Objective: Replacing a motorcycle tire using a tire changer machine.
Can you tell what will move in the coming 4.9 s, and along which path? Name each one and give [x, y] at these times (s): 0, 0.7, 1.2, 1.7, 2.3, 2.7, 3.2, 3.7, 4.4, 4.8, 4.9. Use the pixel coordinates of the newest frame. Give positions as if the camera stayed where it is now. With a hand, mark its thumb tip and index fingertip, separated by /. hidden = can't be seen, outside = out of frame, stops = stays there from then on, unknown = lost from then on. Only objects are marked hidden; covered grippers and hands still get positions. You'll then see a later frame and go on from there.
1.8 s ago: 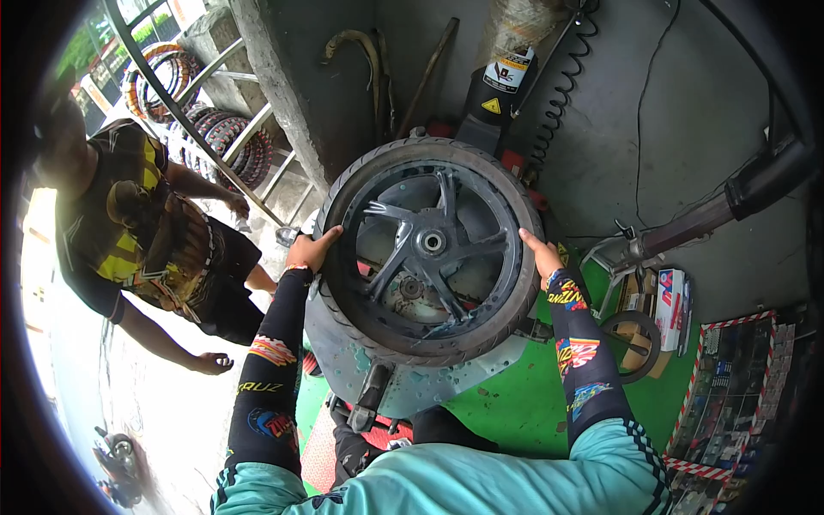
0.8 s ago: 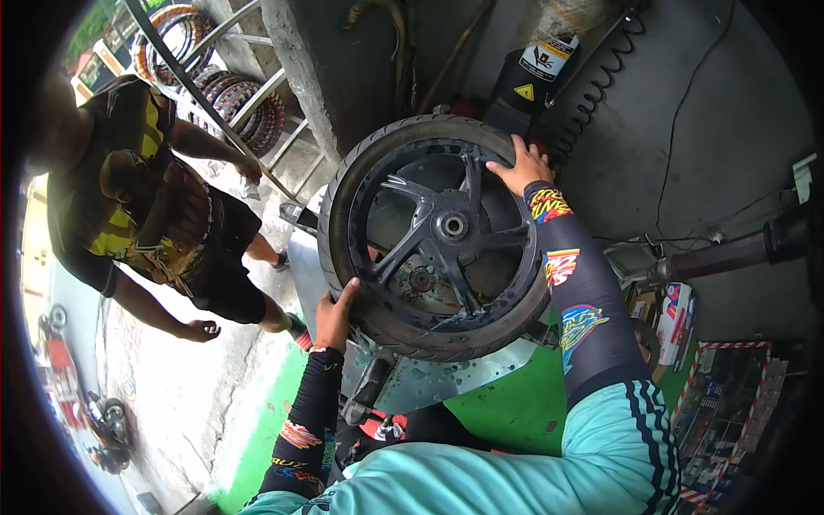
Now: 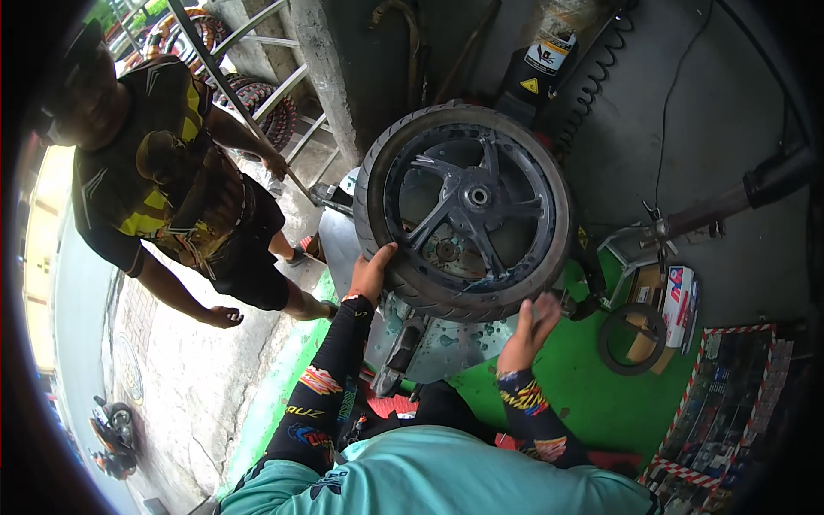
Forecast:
crumpled gray-white rag: hidden hidden [317, 249] [358, 259] [347, 259] [340, 258] [340, 258] hidden hidden hidden hidden
left hand: [390, 246]/[384, 249] [348, 239]/[348, 231] [323, 250]/[311, 240] [354, 270]/[346, 257] [397, 218]/[373, 225] [396, 219]/[364, 225] [397, 219]/[365, 223] [398, 211]/[370, 218] [395, 202]/[375, 212] stops
right hand: [532, 294]/[547, 287] [538, 274]/[523, 271] [537, 278]/[524, 276] [538, 276]/[531, 282] [538, 275]/[526, 277] [537, 274]/[523, 278] [537, 273]/[524, 279] [527, 275]/[522, 275] [524, 269]/[517, 274] stops

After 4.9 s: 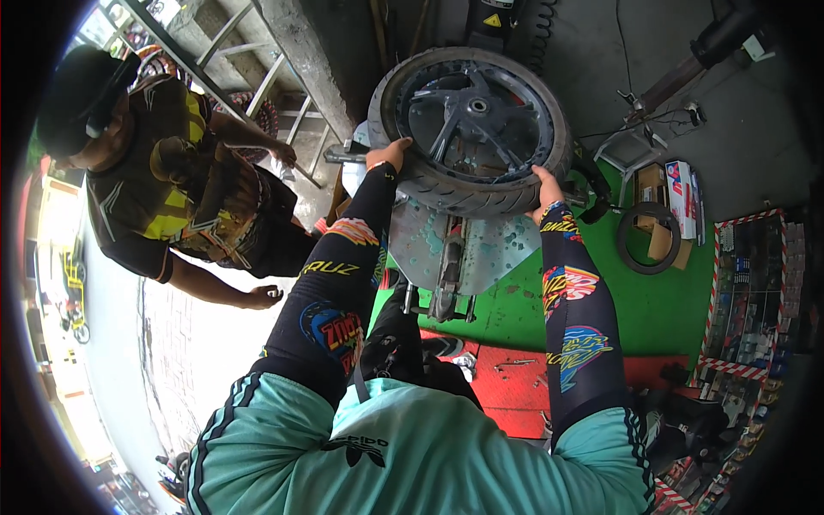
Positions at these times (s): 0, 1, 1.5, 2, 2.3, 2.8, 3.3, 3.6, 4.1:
motorcycle wheel with black tire: [471, 126] [470, 130] [470, 136] [471, 145] [471, 145] [469, 145] [469, 149] [457, 176] [463, 214]
left hand: [410, 138]/[389, 154] [406, 142]/[386, 159] [406, 151]/[384, 167] [402, 156]/[383, 171] [402, 157]/[383, 174] [398, 155]/[381, 172] [408, 208]/[391, 155] [410, 211]/[439, 194] [419, 209]/[439, 202]
right hand: [536, 164]/[530, 175] [536, 168]/[528, 177] [536, 176]/[528, 185] [540, 186]/[531, 194] [537, 186]/[528, 195] [544, 197]/[533, 204] [522, 241]/[532, 202] [526, 223]/[535, 204] [519, 230]/[531, 217]

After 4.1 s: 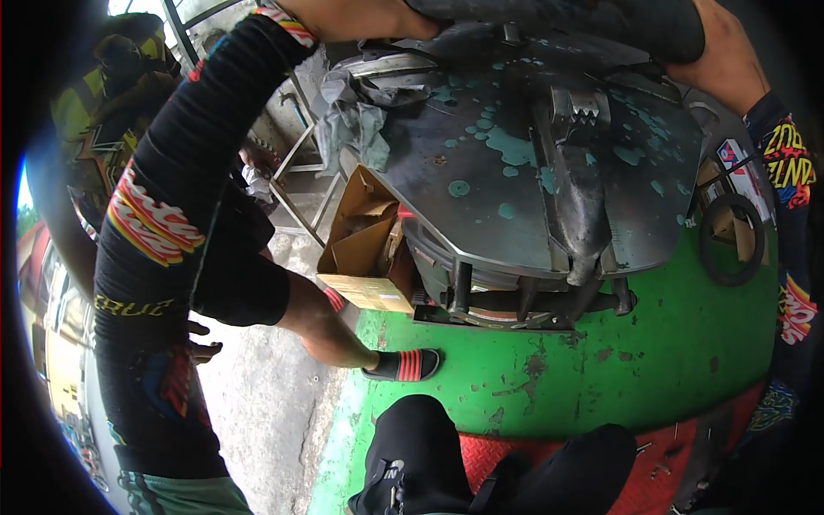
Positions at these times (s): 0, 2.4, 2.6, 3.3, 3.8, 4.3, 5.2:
motorcycle wheel with black tire: [554, 19] [563, 23] [561, 27] [562, 29] [563, 32] [570, 14] [541, 31]
crumpled gray-white rag: [350, 122] [350, 122] [350, 122] [350, 122] [338, 78] [349, 120] [349, 120]
left hand: [447, 16]/outside [448, 31]/outside [448, 35]/outside [443, 41]/outside [433, 38]/outside [433, 44]/outside [426, 54]/outside
right hand: [670, 70]/outside [667, 96]/[670, 77] [672, 93]/[673, 73] [451, 288]/[453, 243] [321, 104]/[364, 52] [737, 131]/[740, 42] [665, 82]/outside

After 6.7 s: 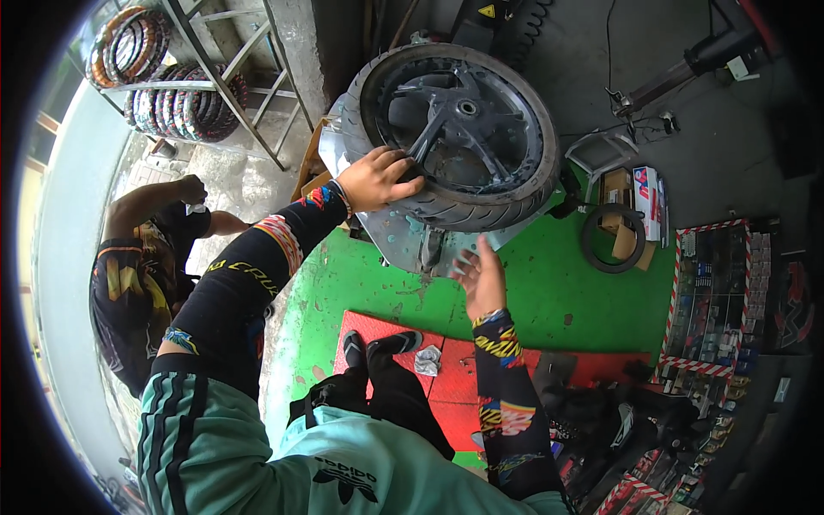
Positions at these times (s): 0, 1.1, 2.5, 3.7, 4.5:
crumpled gray-white rag: [333, 147] [333, 147] [333, 147] [329, 152] [328, 270]
left hand: [395, 187]/[421, 178] [396, 194]/[419, 186] [314, 190]/[297, 175] [340, 178]/[329, 152] [343, 284]/[330, 271]
right hand: [482, 241]/[477, 244] [495, 201]/[483, 215] [504, 335]/[503, 337] [543, 271]/[539, 266] [494, 356]/[497, 348]

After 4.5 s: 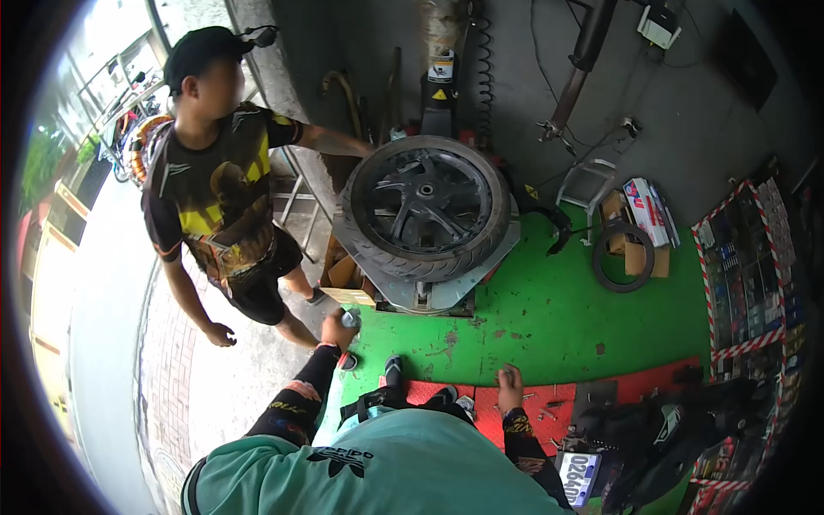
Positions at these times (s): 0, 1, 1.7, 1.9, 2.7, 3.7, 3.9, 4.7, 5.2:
crumpled gray-white rag: [349, 318] [335, 436] outside outside [187, 453] [279, 413] [328, 424] [343, 437] [352, 488]
left hand: [360, 325]/[350, 317] [287, 508]/[270, 501] outside outside/[202, 513] [181, 482]/[180, 474] [217, 469]/[212, 463] [219, 458]/[214, 451] [212, 350]/[211, 340] [235, 348]/[234, 337]
right hand: [500, 375]/[502, 368] [324, 425]/[321, 428] outside outside/[188, 514] [186, 451]/[180, 446] [273, 412]/[281, 408] [319, 424]/[329, 423] [344, 434]/[346, 440] [361, 485]/[356, 487]

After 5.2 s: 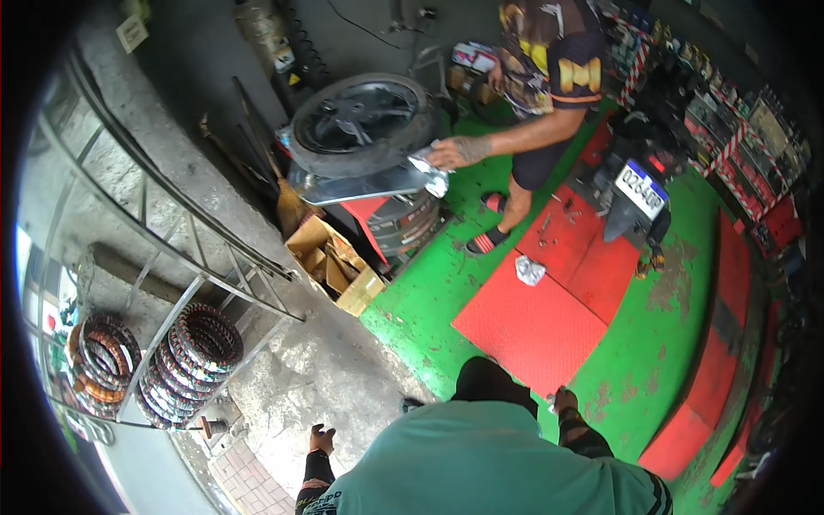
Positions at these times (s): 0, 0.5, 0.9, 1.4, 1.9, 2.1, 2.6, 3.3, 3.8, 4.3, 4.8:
crumpled gray-white rag: [556, 400] [578, 326] [567, 328] [574, 344] [568, 270] [559, 258] [537, 249] [569, 255] [555, 265] [573, 270] [554, 267]
left hand: [335, 431]/[323, 426] [353, 421]/[338, 414] [361, 409]/[348, 406] [351, 396]/[338, 394] [394, 399]/[378, 402] [421, 404]/[400, 408] [440, 411]/[418, 418] [440, 401]/[423, 409] [483, 442]/[468, 451] [458, 437]/[440, 444] [471, 437]/[456, 445]
right hand: [558, 386]/[557, 396] [580, 315]/[580, 320] [570, 311]/[566, 317] [574, 325]/[571, 339] [562, 257]/[564, 268] [546, 248]/[553, 258] [529, 249]/[535, 256] [560, 247]/[564, 256] [548, 262]/[549, 262] [565, 263]/[567, 265] [549, 264]/[547, 262]

